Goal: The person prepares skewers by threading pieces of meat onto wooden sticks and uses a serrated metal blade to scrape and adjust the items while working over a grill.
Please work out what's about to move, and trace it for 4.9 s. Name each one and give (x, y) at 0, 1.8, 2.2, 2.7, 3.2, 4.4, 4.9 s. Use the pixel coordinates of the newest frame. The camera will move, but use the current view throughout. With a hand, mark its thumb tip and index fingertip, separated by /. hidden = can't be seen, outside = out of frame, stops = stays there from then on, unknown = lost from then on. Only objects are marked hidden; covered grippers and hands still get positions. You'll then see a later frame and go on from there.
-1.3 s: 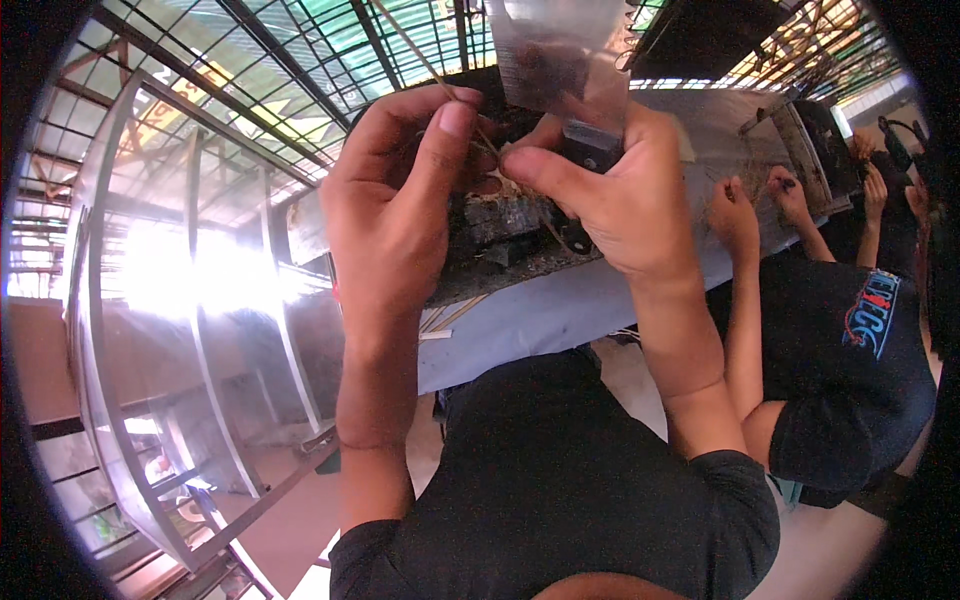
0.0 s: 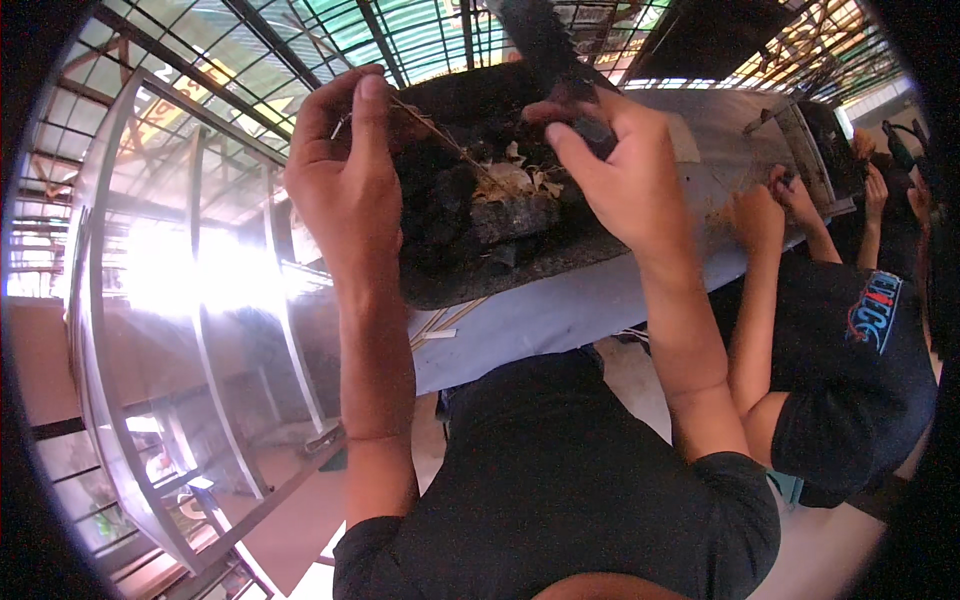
serrated metal cleaver with black handle: (546, 52) (708, 201) (678, 183) (676, 142) (770, 177) (773, 249) (735, 243)
thin shaved wooden skewers: (417, 115) (641, 223) (590, 208) (541, 213) (725, 241) (713, 240) (673, 254)
left hand: (373, 79)/(371, 75) (556, 175)/(537, 153) (544, 197)/(534, 167) (511, 208)/(508, 185) (554, 305)/(556, 300) (600, 453)/(619, 427) (643, 556)/(691, 586)
right hand: (549, 129)/(550, 116) (655, 289)/(669, 270) (627, 273)/(643, 256) (606, 206)/(629, 178) (707, 209)/(713, 200) (708, 246)/(710, 237) (687, 256)/(696, 255)

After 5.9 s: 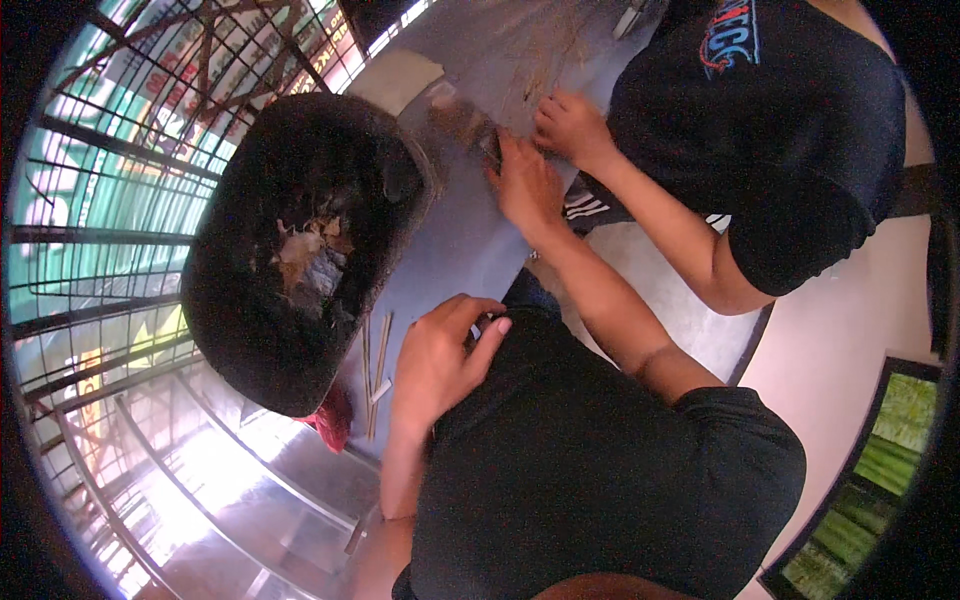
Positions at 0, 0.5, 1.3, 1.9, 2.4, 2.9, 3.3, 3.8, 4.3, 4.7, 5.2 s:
serrated metal cleaver with black handle: (471, 127) (520, 106) (529, 142) (554, 124) (542, 298) (448, 281) (498, 267) (494, 251) (478, 271) (463, 268) (466, 268)
thin shaved wooden skewers: hidden hidden (483, 191) (499, 194) (512, 197) stops
left hand: (503, 322)/(497, 311) (485, 292)/(480, 281) (488, 195)/(469, 192) (496, 218)/(473, 218) (390, 348)/(374, 342) (390, 351)/(369, 352) (406, 368)/(393, 368) (399, 367)/(387, 362) (396, 391)/(384, 382) (400, 358)/(387, 357) (397, 370)/(385, 364)
right hand: (494, 168)/(505, 133) (511, 168)/(522, 151) (524, 210)/(531, 200) (534, 202)/(529, 202) (529, 262)/(515, 227) (506, 286)/(471, 231) (512, 278)/(499, 240) (516, 267)/(493, 215) (505, 281)/(482, 234) (492, 280)/(471, 231) (502, 288)/(467, 225)

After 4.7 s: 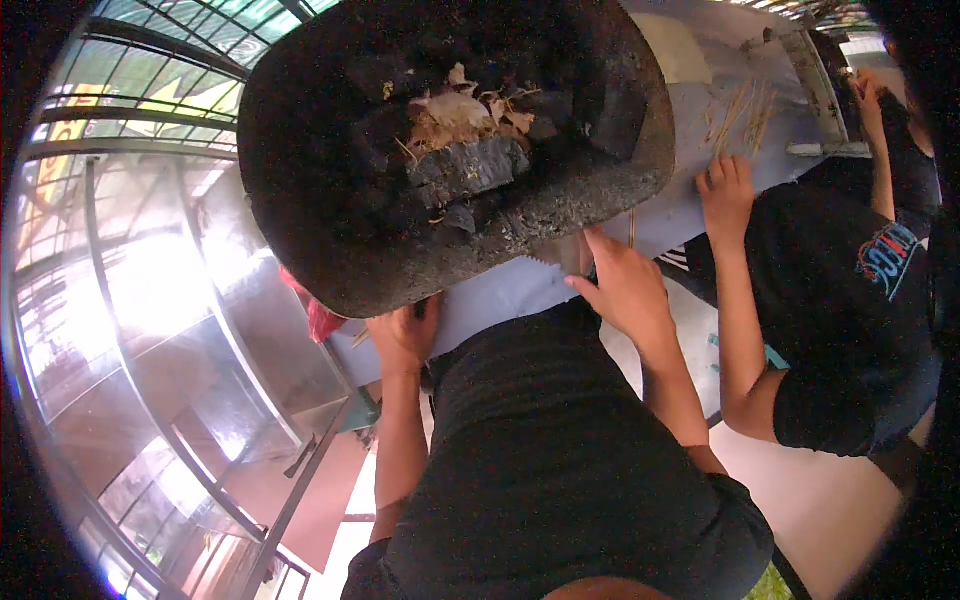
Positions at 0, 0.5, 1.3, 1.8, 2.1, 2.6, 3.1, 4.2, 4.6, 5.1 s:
serrated metal cleaver with black handle: (558, 252) (560, 254) (549, 226) (551, 222) (559, 239) (561, 246) (567, 257) (534, 234) (562, 236) (562, 236)
thin shaved wooden skewers: (631, 228) (631, 228) (631, 228) (631, 228) (631, 228) (631, 228) (631, 228) (631, 228) (654, 219) (680, 208)
left hand: (434, 288)/(423, 280) (423, 298)/(419, 286) (446, 297)/(444, 277) (453, 301)/(456, 283) (437, 304)/(447, 288) (428, 300)/(437, 278) (436, 309)/(435, 297) (427, 280)/(427, 267) (427, 272)/(429, 263) (423, 280)/(435, 274)
right hand: (575, 281)/(589, 227) (577, 293)/(591, 219) (566, 255)/(584, 192) (573, 254)/(587, 192) (566, 262)/(589, 202) (557, 264)/(580, 219) (556, 268)/(586, 245) (572, 270)/(576, 222) (633, 223)/(653, 207) (659, 236)/(667, 230)

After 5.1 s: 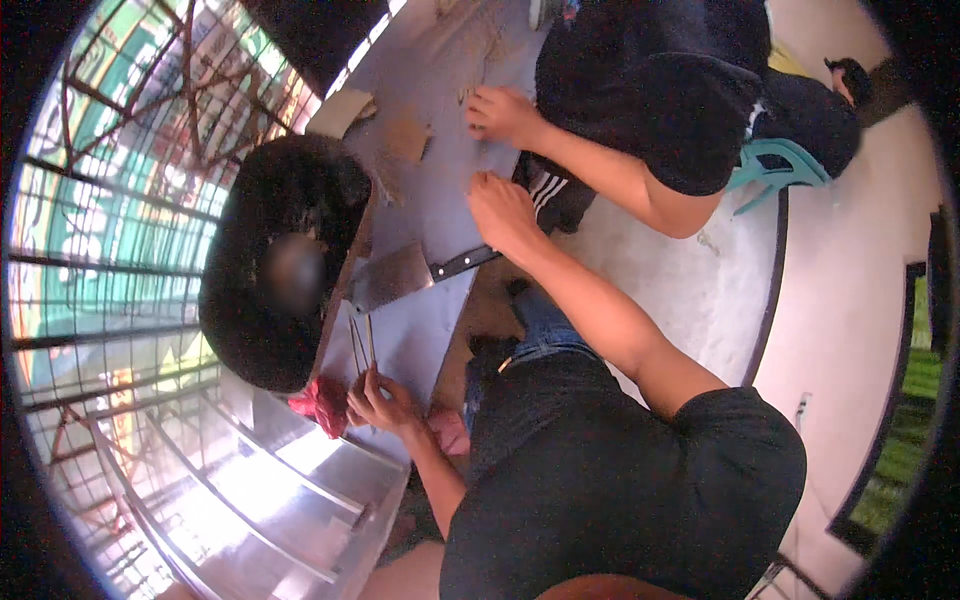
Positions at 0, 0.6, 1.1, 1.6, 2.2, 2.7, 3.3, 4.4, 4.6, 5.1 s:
thin shaved wooden skewers: (474, 168) (545, 254) (656, 286) (756, 230) (775, 117) (737, 79) (728, 54) (736, 40) (744, 32) (743, 33)
pointed wooden skewer: (370, 352) (440, 382) (644, 329) (751, 232) (764, 112) (733, 72) (694, 92) stops
left hand: (372, 378)/(371, 369) (427, 377)/(429, 371) (657, 333)/(660, 319) (760, 236)/(753, 232) (774, 118)/(770, 124) (743, 76)/(738, 80) (701, 92)/(690, 94) (700, 83)/(689, 87) (697, 82)/(687, 86) (698, 89)/(691, 93)
right hand: (481, 201)/(482, 191) (571, 277)/(576, 272) (678, 316)/(680, 313) (757, 270)/(754, 269) (780, 177)/(772, 176) (752, 117)/(745, 120) (723, 63)/(720, 65) (734, 46)/(731, 47) (746, 36)/(743, 37) (726, 36)/(723, 40)

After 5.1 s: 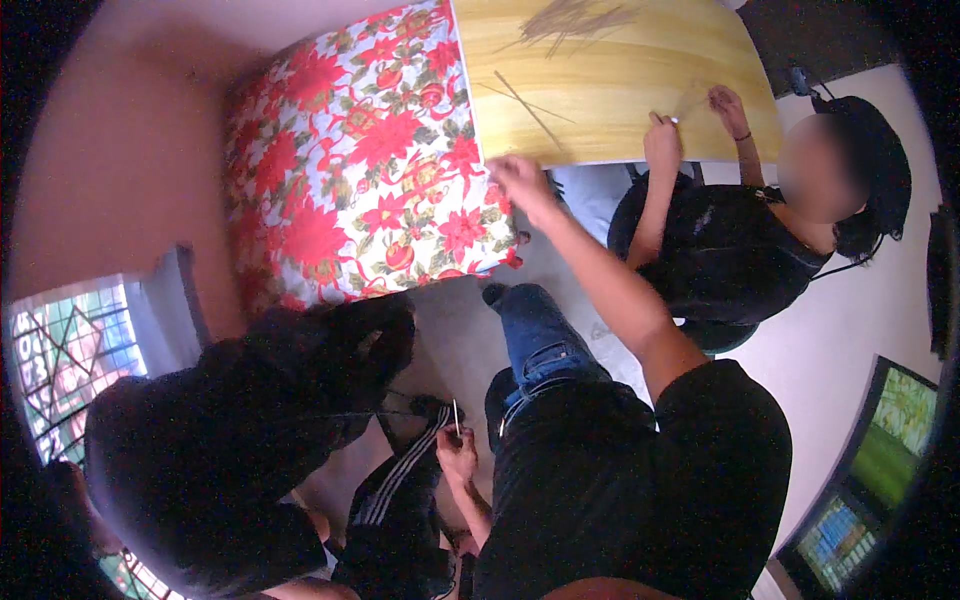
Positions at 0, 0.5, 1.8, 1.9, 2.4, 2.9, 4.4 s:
pointed wooden skewer: (456, 423) (499, 470) outside outside outside outside outside
left hand: (463, 430)/(460, 429) (501, 474)/(516, 470) outside outside outside outside outside
right hand: (489, 166)/(488, 173) (572, 315)/(584, 316) (474, 571)/(473, 566) (469, 585)/(467, 580) outside outside outside

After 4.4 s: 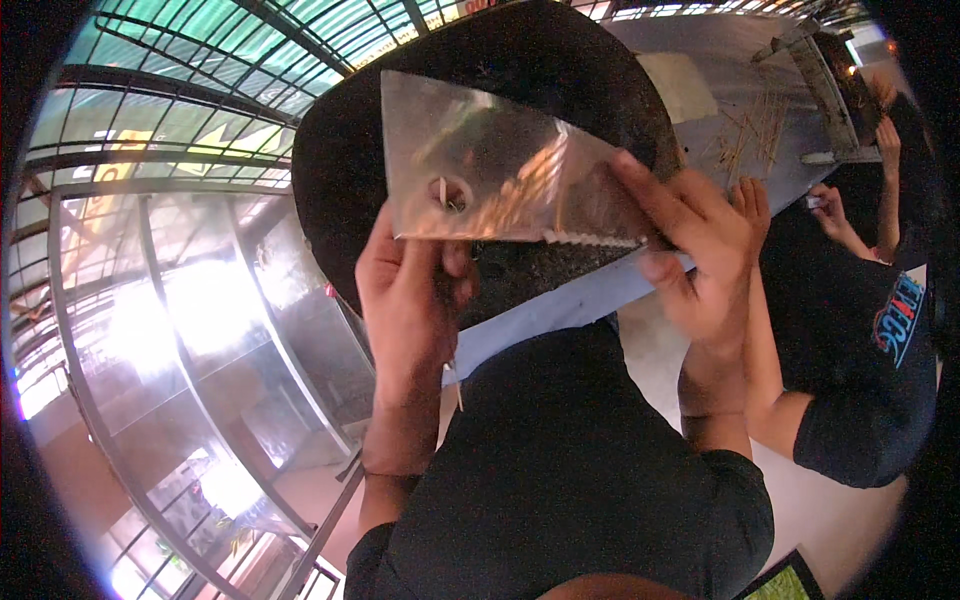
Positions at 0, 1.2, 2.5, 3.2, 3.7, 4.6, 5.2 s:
serrated metal cleaver with black handle: (510, 172) (457, 254) (485, 195) (465, 237) (473, 217) (474, 257) (472, 244)
pointed wooden skewer: (454, 322) (430, 195) (475, 289) (465, 302) (467, 286) (476, 294) (475, 299)
left hand: (425, 221)/(439, 198) (458, 240)/(446, 209) (477, 256)/(473, 225) (450, 233)/(472, 233) (456, 232)/(466, 219) (483, 246)/(475, 219) (481, 260)/(461, 227)
right hand: (621, 264)/(619, 162) (539, 313)/(529, 217) (550, 273)/(554, 181) (555, 279)/(552, 192) (567, 267)/(571, 177) (568, 293)/(568, 198) (570, 298)/(570, 203)

